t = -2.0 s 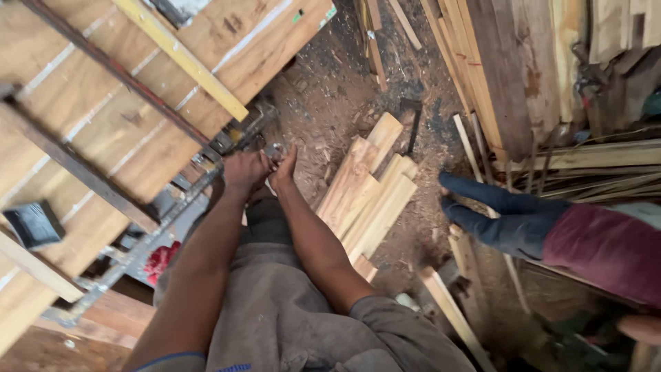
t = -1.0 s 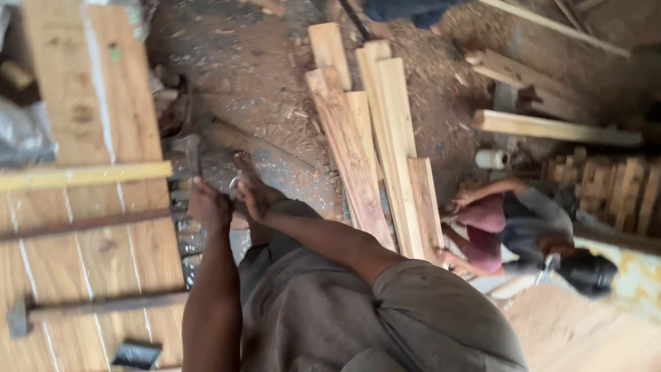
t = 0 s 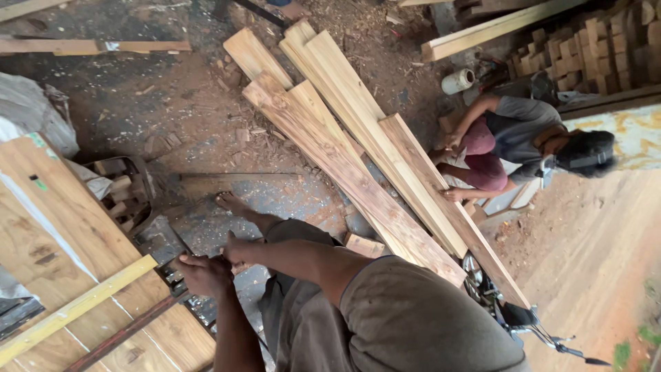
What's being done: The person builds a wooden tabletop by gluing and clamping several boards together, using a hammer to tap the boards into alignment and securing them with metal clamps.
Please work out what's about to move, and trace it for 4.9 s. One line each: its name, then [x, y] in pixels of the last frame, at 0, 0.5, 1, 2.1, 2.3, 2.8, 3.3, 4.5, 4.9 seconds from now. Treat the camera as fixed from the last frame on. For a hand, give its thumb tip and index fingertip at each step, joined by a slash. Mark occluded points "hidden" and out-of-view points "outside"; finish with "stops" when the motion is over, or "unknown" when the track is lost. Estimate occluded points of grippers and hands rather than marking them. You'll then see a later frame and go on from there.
long red metal bar clamp: [129, 331] [93, 350] outside outside outside outside [0, 293] [60, 268] [60, 267]
left hand: [180, 254]/[186, 255] [175, 257]/[177, 256] [181, 252]/[182, 247] [195, 226]/[193, 218] [200, 189]/[196, 184] [206, 168]/[204, 167] [204, 170]/[203, 170] [215, 163]/[210, 165] [236, 165]/[223, 157]
right hand: [211, 251]/[213, 238] [210, 257]/[221, 221] [229, 258]/[223, 213] [238, 229]/[243, 192] [256, 222]/[244, 196] [262, 166]/[259, 209] [283, 156]/[275, 183] [289, 134]/[268, 140] [273, 139]/[262, 152]

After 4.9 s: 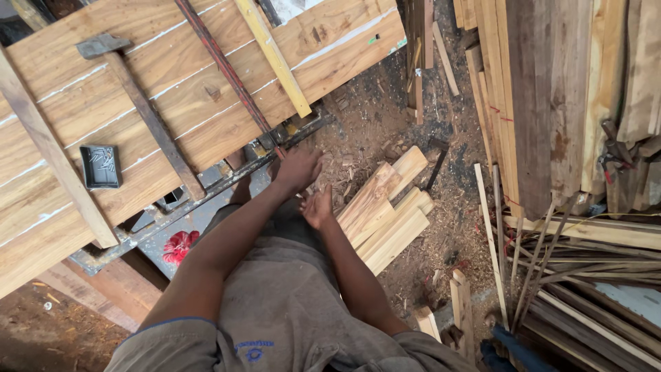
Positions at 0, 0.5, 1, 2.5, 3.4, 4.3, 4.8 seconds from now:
long red metal bar clamp: [229, 72] [239, 69] outside outside outside outside outside
glued wooden board panel: [145, 109] [145, 109] [145, 109] [113, 115] [114, 105] stops
left hand: [321, 164]/[319, 154] [319, 168]/[325, 153] [131, 180]/[121, 179] [63, 244]/[79, 244] [215, 169]/[205, 166] [334, 129]/[320, 122] [332, 174]/[321, 170]
right hand: [332, 181]/[308, 178] [342, 164]/[324, 159] [284, 96]/[291, 86] outside [269, 18]/[275, 6] outside outside

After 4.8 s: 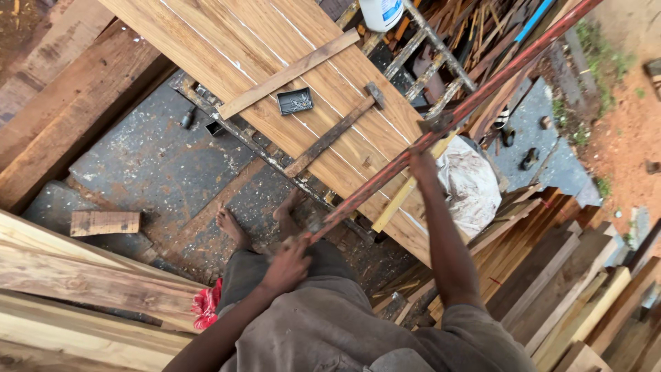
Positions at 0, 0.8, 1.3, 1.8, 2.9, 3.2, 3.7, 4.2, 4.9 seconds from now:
long red metal bar clamp: [434, 134] [275, 155] [206, 78] outside outside outside [272, 20] [275, 19] [307, 22]
glued wooden board panel: [305, 93] [305, 93] [305, 93] [305, 93] [305, 93] [305, 93] [305, 93] [305, 93] [302, 65]
left hand: [303, 271]/[302, 260] [103, 337]/[101, 332] [121, 290]/[117, 279] [161, 146]/[158, 139] [180, 119]/[181, 107] [181, 119]/[184, 113] [187, 125]/[187, 116] [164, 107]/[146, 109] outside/[199, 10]
right hand: [411, 146]/[410, 160] [242, 190]/[243, 192] [218, 114]/[223, 124] [264, 2]/[267, 17] outside/[293, 7] outside/[294, 11] [301, 13]/[304, 22] [299, 8]/[320, 28] [302, 122]/[285, 129]

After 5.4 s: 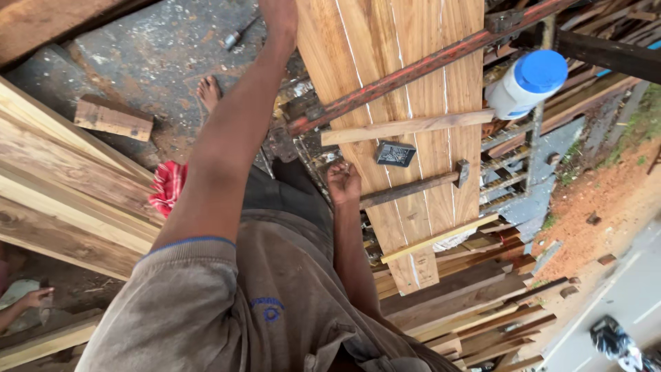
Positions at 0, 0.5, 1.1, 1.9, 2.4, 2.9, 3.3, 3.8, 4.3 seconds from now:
long red metal bar clamp: [423, 67] [417, 91] [396, 107] [354, 108] [353, 116] [358, 128] [352, 118] stops
glued wooden board panel: [399, 123] [405, 126] [405, 126] [405, 126] [405, 126] [405, 126] [405, 126] [381, 130] [381, 130]
right hand: [354, 162]/[347, 161] [310, 157]/[309, 152] [319, 165]/[312, 155] [301, 132]/[293, 124] [315, 164]/[304, 154] [316, 164]/[313, 159] [303, 150]/[304, 155] stops

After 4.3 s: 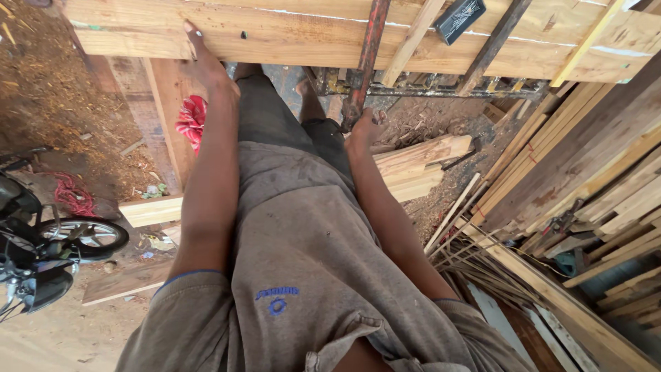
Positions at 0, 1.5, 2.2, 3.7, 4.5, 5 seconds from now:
long red metal bar clamp: [369, 52] [388, 3] [368, 41] [376, 38] [382, 14] outside
glued wooden board panel: [398, 36] outside stops
left hand: [188, 29]/[181, 43] outside outside outside outside outside
right hand: [369, 107]/[380, 109] [354, 121]/[372, 115] [347, 115]/[342, 106] [358, 111]/[343, 110] [355, 122]/[355, 118] [344, 122]/[374, 111]

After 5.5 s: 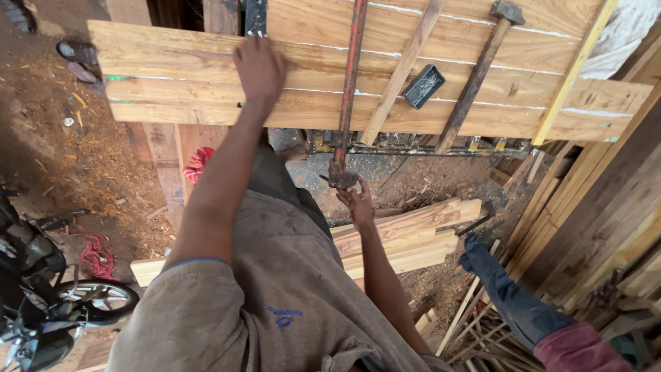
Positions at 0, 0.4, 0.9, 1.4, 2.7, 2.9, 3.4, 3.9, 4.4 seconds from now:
long red metal bar clamp: [349, 88] [347, 84] [345, 53] [351, 37] [351, 38] [352, 34] [352, 33] [354, 30] [359, 18]
glued wooden board panel: [393, 72] [393, 72] [393, 60] [393, 59] [392, 65] [393, 63] [393, 60] [395, 59] [397, 53]
left hand: [280, 51]/[265, 42] outside/[260, 17] [283, 48]/[281, 22] [287, 50]/[269, 24] [284, 41]/[279, 28] [285, 44]/[279, 27] outside/[288, 3] outside outside
right hand: [348, 189]/[357, 175] [361, 171]/[362, 169] [351, 52]/[376, 40] [349, 31]/[371, 11] [348, 28]/[375, 17] [348, 26]/[376, 14] stops

